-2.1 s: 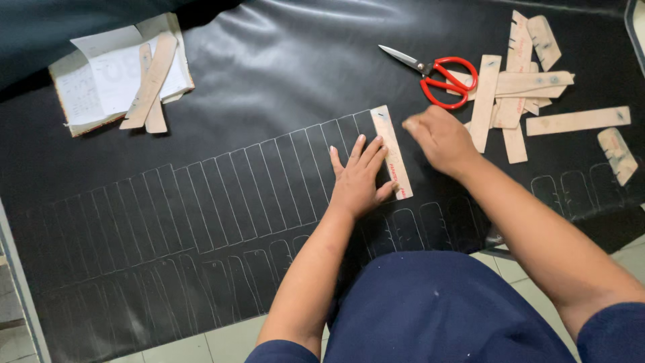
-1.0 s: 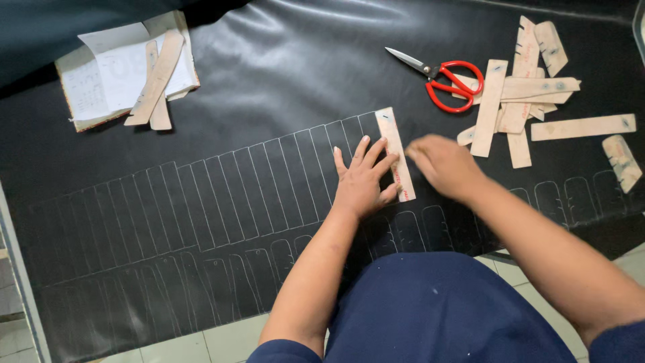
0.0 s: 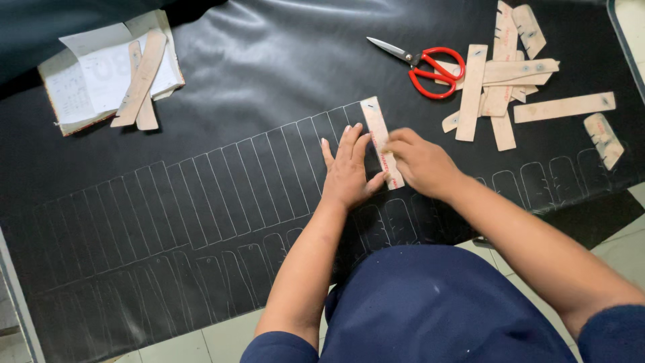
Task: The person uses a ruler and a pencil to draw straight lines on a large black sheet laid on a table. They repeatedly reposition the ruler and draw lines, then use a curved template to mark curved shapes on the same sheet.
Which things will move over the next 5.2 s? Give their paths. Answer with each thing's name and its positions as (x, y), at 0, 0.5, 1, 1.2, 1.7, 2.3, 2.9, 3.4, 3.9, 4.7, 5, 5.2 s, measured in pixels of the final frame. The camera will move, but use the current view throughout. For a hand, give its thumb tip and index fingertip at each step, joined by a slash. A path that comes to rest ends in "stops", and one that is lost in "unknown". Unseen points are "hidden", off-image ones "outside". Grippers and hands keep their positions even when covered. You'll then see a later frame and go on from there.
straight ruler strip with red print: (382, 143) (406, 152) (403, 138) (402, 139) (399, 140) stops
thin gold marking pen: (411, 170) (416, 149) (422, 128) (429, 139) hidden hidden hidden hidden (397, 94) (397, 89) (418, 151) (430, 174)
left hand: (385, 177)/(367, 134) (375, 163)/(354, 133) (393, 169)/(378, 132) (400, 173)/(391, 132) (400, 173)/(390, 132) (400, 172)/(389, 131) (401, 174)/(395, 137) (402, 176)/(395, 138) (403, 176)/(401, 140) stops
right hand: (396, 161)/(385, 153) (405, 148)/(405, 136) (403, 131)/(410, 125) (413, 148)/(415, 132) (422, 185)/(411, 148) (421, 186)/(410, 146) (420, 185)/(410, 148) (421, 179)/(412, 149) (402, 82)/(398, 86) (400, 86)/(399, 85) (423, 152)/(422, 148) (434, 177)/(431, 174)

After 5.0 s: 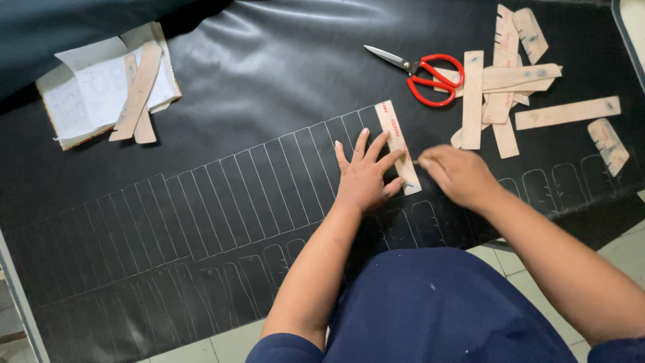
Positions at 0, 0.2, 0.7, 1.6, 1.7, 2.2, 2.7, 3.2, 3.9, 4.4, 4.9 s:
straight ruler strip with red print: (398, 147) (398, 147) (398, 146) (398, 151) (398, 152) (399, 152) (398, 151) (401, 151) (422, 167) (429, 163) (425, 152)
thin gold marking pen: (418, 161) (431, 184) (429, 190) hidden hidden hidden hidden hidden hidden (452, 174) (446, 153)
red-handled scissors: (417, 69) (417, 69) (417, 69) (417, 69) (417, 69) (419, 71) (456, 23) (455, 28) stops
straight beige template strip: (472, 100) (472, 100) (472, 100) (472, 100) (471, 73) (475, 41) (514, 10) (513, 17) stops
straight beige template strip: (567, 113) (567, 113) (567, 113) (567, 113) (579, 108) (580, 103) stops
short notched beige template: (530, 35) (530, 35) (530, 35) (530, 35) (529, 26) outside hidden hidden hidden hidden hidden
long notched beige template: (506, 48) (506, 48) (506, 48) (506, 48) (503, 34) (511, 1) outside outside stops
long curved beige template: (498, 79) (498, 79) (498, 79) (498, 79) (499, 71) (505, 41) (518, 29) (515, 38) stops
plain beige template strip: (506, 140) (506, 140) (506, 140) (517, 117) (518, 114) (525, 100) stops
tapered curved beige template: (458, 138) (458, 138) (458, 138) (458, 138) (464, 131) (466, 124) (474, 116) (494, 103) stops
left hand: (401, 185)/(401, 152) (401, 183)/(400, 152) (401, 182)/(400, 150) (404, 180)/(400, 152) (404, 181)/(400, 152) (404, 183)/(399, 151) (405, 182)/(398, 149) (403, 185)/(396, 151) (401, 174)/(396, 153) (415, 196)/(415, 170) (423, 178)/(412, 142)
right hand: (424, 162)/(422, 158) (435, 187)/(432, 183) (435, 193)/(432, 189) (473, 143)/(481, 114) (480, 124)/(485, 97) (438, 103)/(442, 72) (458, 91)/(467, 63) (424, 122)/(411, 106) (435, 157)/(430, 150) (440, 181)/(441, 148) (445, 178)/(429, 139)

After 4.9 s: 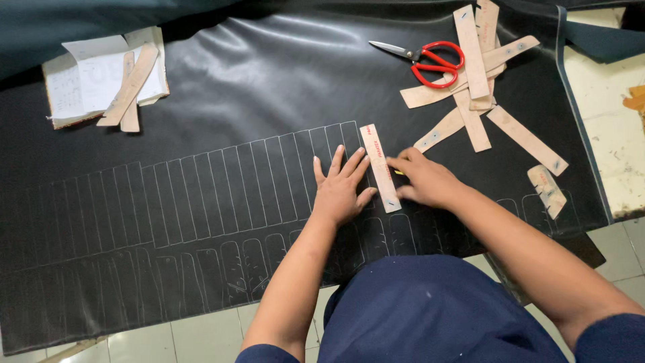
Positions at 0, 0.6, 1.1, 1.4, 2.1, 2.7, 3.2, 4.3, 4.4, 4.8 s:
thin gold marking pen: (399, 172) hidden hidden hidden hidden (365, 117) (373, 117) (396, 206) (393, 208) (399, 193)
right hand: (396, 196)/(385, 156) (395, 210)/(384, 165) (394, 211)/(383, 165) (394, 210)/(383, 166) (393, 201)/(385, 165) (365, 104)/(362, 106) (371, 107)/(372, 106) (402, 211)/(400, 207) (399, 213)/(395, 209) (389, 185)/(382, 178)

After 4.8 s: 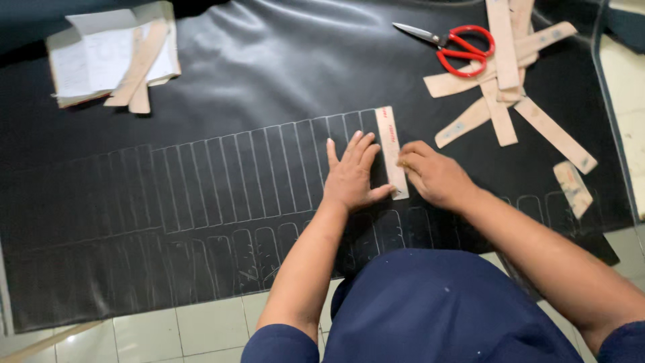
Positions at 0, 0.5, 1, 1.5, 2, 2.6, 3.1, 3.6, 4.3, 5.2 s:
straight ruler strip with red print: (392, 152) (395, 158) (413, 147) stops
thin gold marking pen: (417, 182) (425, 163) (433, 145) (432, 154) hidden hidden hidden (403, 104) (425, 173) hidden
left hand: (392, 190)/(377, 146) (382, 169)/(362, 146) (395, 171)/(383, 138) (405, 177)/(399, 139) (404, 176)/(398, 139) (406, 179)/(402, 143) (407, 179)/(402, 145) (408, 181)/(403, 146) (407, 180)/(403, 146) (398, 176)/(394, 141)
right hand: (407, 173)/(399, 165) (399, 149)/(389, 141) (415, 152)/(425, 147) (411, 155)/(419, 153) (425, 199)/(416, 153) (425, 200)/(415, 153) (427, 126)/(421, 126) (406, 88)/(401, 94) (432, 172)/(430, 169) (439, 191)/(437, 187)

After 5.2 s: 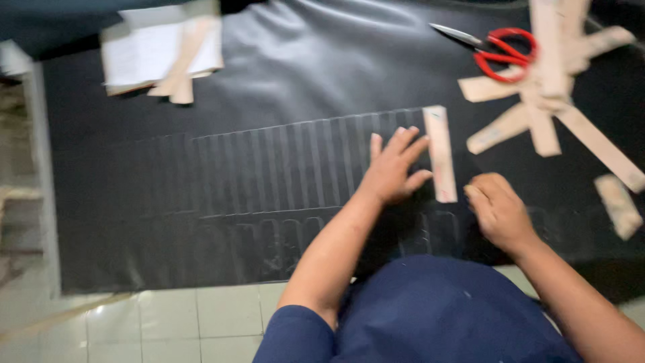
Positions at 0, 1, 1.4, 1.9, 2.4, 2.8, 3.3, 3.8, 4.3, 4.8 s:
thin gold marking pen: hidden (432, 176) (371, 203) hidden hidden hidden hidden hidden hidden hidden
left hand: (426, 175)/(425, 139) (144, 196)/(122, 193) (152, 196)/(130, 194) (158, 197)/(135, 198) (140, 205)/(124, 193) (67, 183)/(59, 170) (92, 179)/(87, 164) (121, 178)/(116, 162) (143, 180)/(138, 162) (167, 182)/(161, 162)
right hand: (470, 193)/(467, 189) (422, 187)/(428, 162) (363, 213)/(370, 189) (357, 209)/(370, 184) (267, 228)/(276, 216) (271, 226)/(278, 220) (272, 228)/(280, 221) (272, 230)/(279, 222) (270, 230)/(277, 222) (265, 231)/(271, 222)

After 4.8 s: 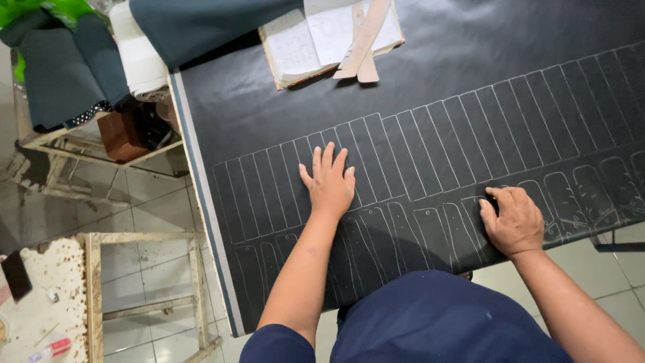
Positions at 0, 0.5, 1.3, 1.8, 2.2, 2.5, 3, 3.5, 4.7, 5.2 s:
thin gold marking pen: hidden hidden hidden hidden (529, 241) (571, 250) (620, 268) hidden hidden outside
left hand: (353, 170)/(344, 149) (382, 173)/(375, 151) (383, 175)/(375, 151) (384, 173)/(377, 149) (424, 163)/(412, 139) (427, 162)/(413, 140) (458, 151)/(446, 127) (498, 146)/(487, 120) (546, 133)/(535, 112) (567, 126)/(556, 107)
right hand: (483, 202)/(489, 191) (481, 204)/(488, 192) (482, 204)/(489, 192) (484, 205)/(490, 192) (530, 247)/(526, 241) (559, 249)/(553, 243) (611, 267)/(602, 261) outside outside outside

